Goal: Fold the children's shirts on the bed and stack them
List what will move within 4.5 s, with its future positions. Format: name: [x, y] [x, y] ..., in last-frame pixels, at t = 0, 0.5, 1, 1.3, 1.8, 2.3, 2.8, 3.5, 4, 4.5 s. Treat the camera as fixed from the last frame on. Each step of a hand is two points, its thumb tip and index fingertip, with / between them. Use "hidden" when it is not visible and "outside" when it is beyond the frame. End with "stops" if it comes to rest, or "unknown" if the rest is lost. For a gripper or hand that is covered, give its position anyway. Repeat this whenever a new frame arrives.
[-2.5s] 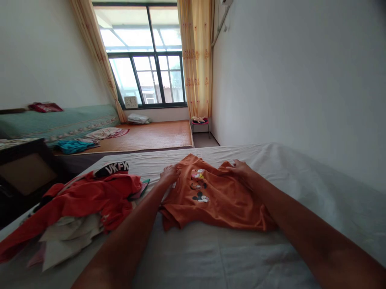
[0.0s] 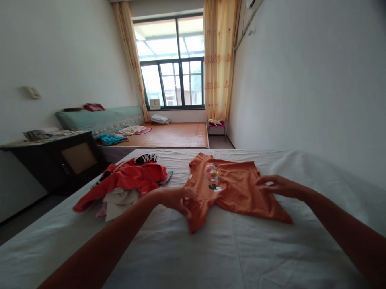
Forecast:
orange Mickey Mouse T-shirt: [228, 185] [225, 181] [228, 193] [230, 192] [227, 192] [227, 192] [227, 193] [224, 193] [227, 196] [220, 193]
right hand: [260, 188]/[256, 186] [270, 195]/[258, 192] [256, 199]/[256, 201] [214, 264]/[198, 237] [205, 236]/[198, 239] [244, 188]/[245, 179] [252, 186]/[253, 178] [227, 172]/[223, 168] [237, 160]/[236, 159] [211, 159]/[209, 159]

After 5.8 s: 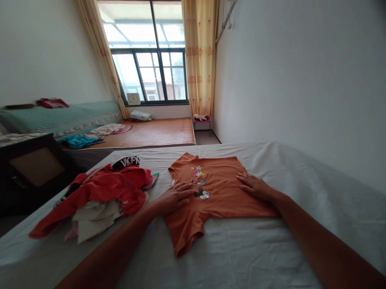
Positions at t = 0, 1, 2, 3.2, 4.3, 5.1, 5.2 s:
orange Mickey Mouse T-shirt: [217, 189] [212, 173] [212, 179] [202, 183] [207, 181] [213, 180] [212, 180]
left hand: [189, 202]/[196, 192] [177, 175]/[176, 178] [178, 196]/[181, 192] [176, 193]/[181, 194] [183, 191]/[188, 189] [182, 172]/[181, 174] [180, 167]/[180, 166]
right hand: [241, 187]/[236, 178] [248, 171]/[248, 170] [249, 176]/[244, 174] [194, 176]/[192, 177] [204, 177]/[197, 180] [231, 163]/[229, 160] [231, 162]/[228, 157]

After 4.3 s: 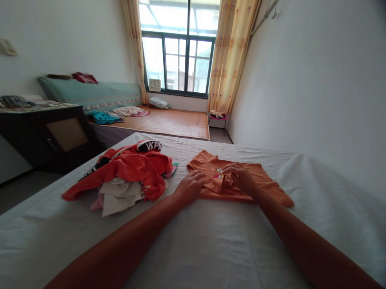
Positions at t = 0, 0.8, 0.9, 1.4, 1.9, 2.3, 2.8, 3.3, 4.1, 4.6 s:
orange Mickey Mouse T-shirt: [232, 181] [235, 181] [232, 180] [232, 181] [241, 186] [242, 187] [239, 185] [240, 186] [243, 187] [243, 186]
left hand: [205, 186]/[211, 185] [203, 165]/[202, 168] [200, 160]/[201, 159] [202, 155]/[201, 156] [206, 174]/[214, 175] [212, 180]/[217, 181] [206, 183]/[211, 184] [201, 167]/[200, 168] [213, 174]/[211, 176] [200, 172]/[201, 165]
right hand: [229, 177]/[220, 178] [254, 168]/[252, 164] [254, 166]/[251, 160] [253, 163]/[251, 163] [267, 177]/[263, 176] [273, 178]/[268, 177] [266, 175]/[256, 169] [244, 183]/[237, 179] [226, 176]/[220, 169] [226, 171]/[223, 164]

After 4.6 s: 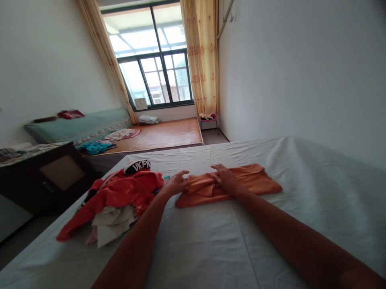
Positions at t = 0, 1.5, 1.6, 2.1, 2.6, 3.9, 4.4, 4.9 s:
orange Mickey Mouse T-shirt: [228, 185] [226, 185] [221, 186] [197, 194] [206, 189] [301, 171] stops
red VKFK T-shirt: [118, 192] [118, 192] [118, 192] [118, 192] [118, 192] [118, 192] [125, 191] [115, 174]
left hand: [189, 181]/[190, 173] [199, 186]/[205, 185] [193, 180]/[198, 179] [176, 168]/[179, 169] [200, 186]/[199, 179] [195, 186]/[194, 177] [135, 183]/[137, 177] [112, 147]/[115, 149]
right hand: [213, 174]/[210, 167] [256, 172]/[261, 175] [250, 168]/[251, 169] [182, 173]/[186, 178] [211, 177]/[211, 171] unknown

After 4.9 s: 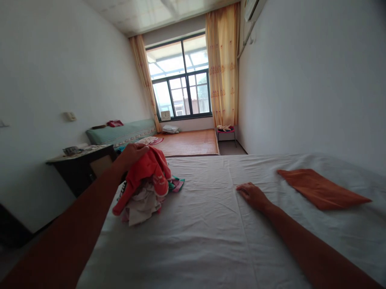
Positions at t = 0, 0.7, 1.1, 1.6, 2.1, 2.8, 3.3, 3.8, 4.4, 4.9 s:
red VKFK T-shirt: [146, 170] [226, 196] [227, 197] [229, 198] [227, 186] [224, 185] [229, 203] [231, 208] [233, 194] [230, 197]
left hand: [148, 149]/[149, 151] [214, 170]/[217, 168] [204, 183]/[203, 176] [209, 181]/[207, 181] [198, 175]/[197, 170] [197, 202]/[204, 192] [183, 221]/[188, 221] [194, 173]/[193, 171] [187, 158]/[190, 152] [190, 175]/[196, 171]
right hand: [241, 192]/[236, 191] [264, 174]/[259, 171] [255, 185]/[252, 178] [262, 177]/[260, 176] [274, 173]/[274, 167] [263, 181]/[268, 183] [298, 226]/[301, 227] [271, 175]/[269, 175] [275, 142]/[277, 139] [263, 173]/[260, 171]

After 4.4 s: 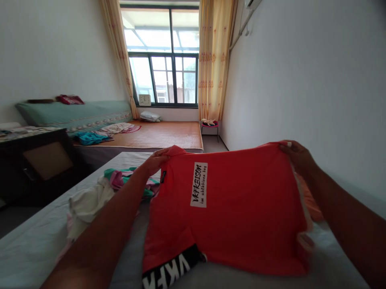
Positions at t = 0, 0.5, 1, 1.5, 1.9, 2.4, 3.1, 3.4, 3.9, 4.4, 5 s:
red VKFK T-shirt: [229, 209] [224, 209] [228, 214] [234, 229] [223, 198] [226, 200] [226, 203] [228, 203] [225, 201] [227, 203] [224, 204]
left hand: [172, 159]/[176, 151] [176, 181]/[182, 176] [157, 271]/[164, 259] [156, 268]/[169, 262] [177, 184]/[175, 176] [167, 215]/[174, 199] [177, 208]/[181, 196] [213, 243]/[217, 221] [185, 215]/[190, 206] [179, 191]/[180, 183] [169, 193]/[177, 194]
right hand: [278, 147]/[278, 144] [260, 180]/[256, 177] [316, 264]/[297, 249] unknown

